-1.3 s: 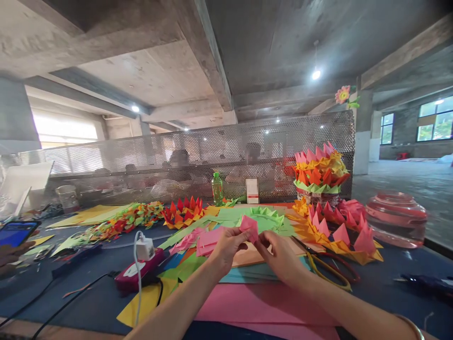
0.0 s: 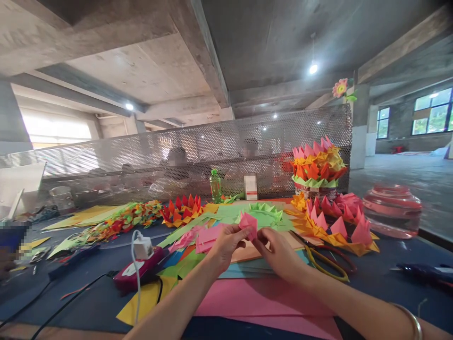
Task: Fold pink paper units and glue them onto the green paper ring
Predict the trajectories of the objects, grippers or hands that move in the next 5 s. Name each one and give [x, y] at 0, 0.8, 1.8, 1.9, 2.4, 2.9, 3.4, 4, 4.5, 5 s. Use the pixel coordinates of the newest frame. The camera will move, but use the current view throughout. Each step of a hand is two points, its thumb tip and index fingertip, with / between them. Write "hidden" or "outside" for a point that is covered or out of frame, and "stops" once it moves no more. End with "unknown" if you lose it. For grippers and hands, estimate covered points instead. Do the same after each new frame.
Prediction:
pink folded paper unit: [248, 225] [250, 224] [251, 225] [251, 225] [250, 224] [249, 227] [250, 225] [244, 223] [251, 225] [256, 234]
left hand: [255, 227]/[252, 237] [255, 229]/[254, 231] [249, 220]/[251, 231] [249, 219]/[251, 233] [248, 220]/[250, 232] [244, 221]/[245, 226] [256, 229]/[254, 233] [253, 225]/[249, 234] [254, 229]/[250, 240] [256, 234]/[251, 244]
right hand: [254, 238]/[258, 247] [256, 237]/[260, 246] [255, 237]/[258, 245] [255, 237]/[259, 245] [255, 238]/[260, 246] [255, 239]/[260, 247] [255, 238]/[261, 246] [259, 233]/[257, 233] [264, 223]/[263, 222] [261, 228]/[261, 220]

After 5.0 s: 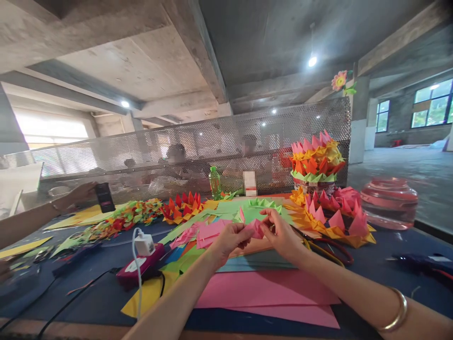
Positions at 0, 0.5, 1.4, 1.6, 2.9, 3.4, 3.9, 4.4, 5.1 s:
pink folded paper unit: [255, 229] [254, 229] [254, 227] [254, 227] [253, 229] [251, 227] [256, 258] [265, 272] [267, 273]
left hand: [255, 228]/[250, 238] [255, 226]/[250, 235] [253, 218]/[248, 231] [248, 218]/[248, 231] [251, 226]/[251, 230] [249, 224]/[249, 229] [256, 262]/[249, 247] [258, 278]/[259, 287] [265, 279]/[265, 284]
right hand: [260, 223]/[260, 215] [258, 225]/[258, 218] [260, 224]/[259, 217] [260, 224]/[260, 217] [256, 224]/[255, 227] [262, 231]/[254, 229] [268, 252]/[269, 258] [271, 279]/[272, 283] [275, 279]/[277, 286]

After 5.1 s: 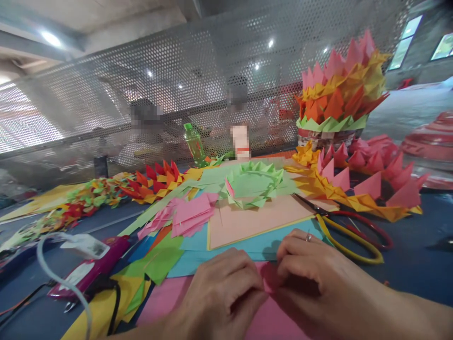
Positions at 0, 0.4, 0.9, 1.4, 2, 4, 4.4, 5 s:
pink folded paper unit: [266, 276] [267, 276] [265, 275] [265, 274] [264, 275] [257, 275] [259, 275] [254, 270]
left hand: [264, 289]/[265, 299] [257, 280]/[257, 293] [253, 280]/[255, 291] [254, 281]/[255, 290] [254, 279]/[258, 277] [249, 296]/[251, 311] unknown
right hand: [278, 282]/[282, 296] [281, 282]/[287, 292] [282, 265]/[283, 278] [280, 276]/[282, 281] [284, 274]/[281, 283] [286, 275]/[284, 283] [281, 275]/[275, 266] [273, 267]/[264, 276]

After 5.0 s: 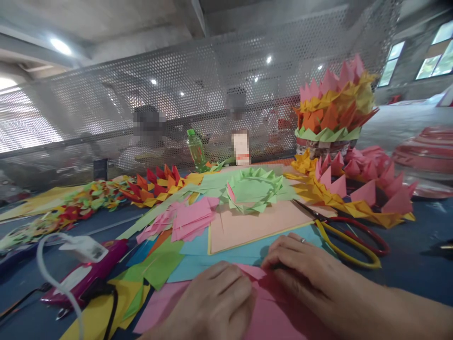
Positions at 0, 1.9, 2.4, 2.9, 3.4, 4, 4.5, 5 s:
pink folded paper unit: [256, 274] [272, 273] [271, 274] [270, 279] stops
left hand: [247, 298]/[250, 314] [263, 299]/[275, 300] [261, 304]/[275, 307] [264, 317]/[274, 312] [259, 322]/[277, 318] [267, 321]/[278, 320] [266, 326]/[281, 312] [265, 327]/[276, 317]

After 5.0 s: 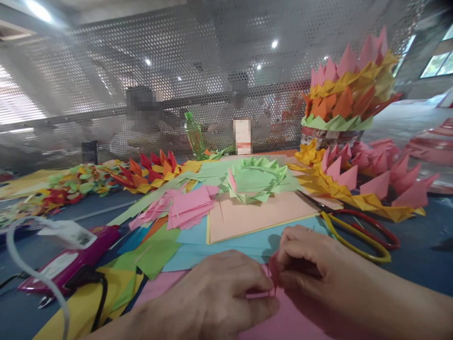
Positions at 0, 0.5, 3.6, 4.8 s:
left hand: [274, 326]/[283, 312] [275, 322]/[287, 309] [288, 338]/[295, 318] [276, 305]/[274, 302]
right hand: [283, 272]/[286, 283] [288, 274]/[288, 284] [283, 274]/[281, 275] [294, 269]/[282, 274]

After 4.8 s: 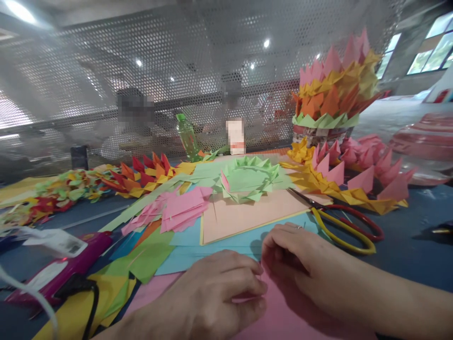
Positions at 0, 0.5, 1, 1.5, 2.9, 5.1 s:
pink folded paper unit: [263, 274] [268, 276] [271, 277] [271, 277] [232, 197] hidden
left hand: [267, 301]/[266, 298] [243, 324]/outside [256, 233]/[281, 246] [262, 236]/[263, 245] [243, 204]/[232, 212] unknown
right hand: [286, 265]/[274, 270] [286, 256]/[273, 258] [279, 235]/[276, 244] [283, 243]/[284, 248] [423, 221]/[397, 222] unknown

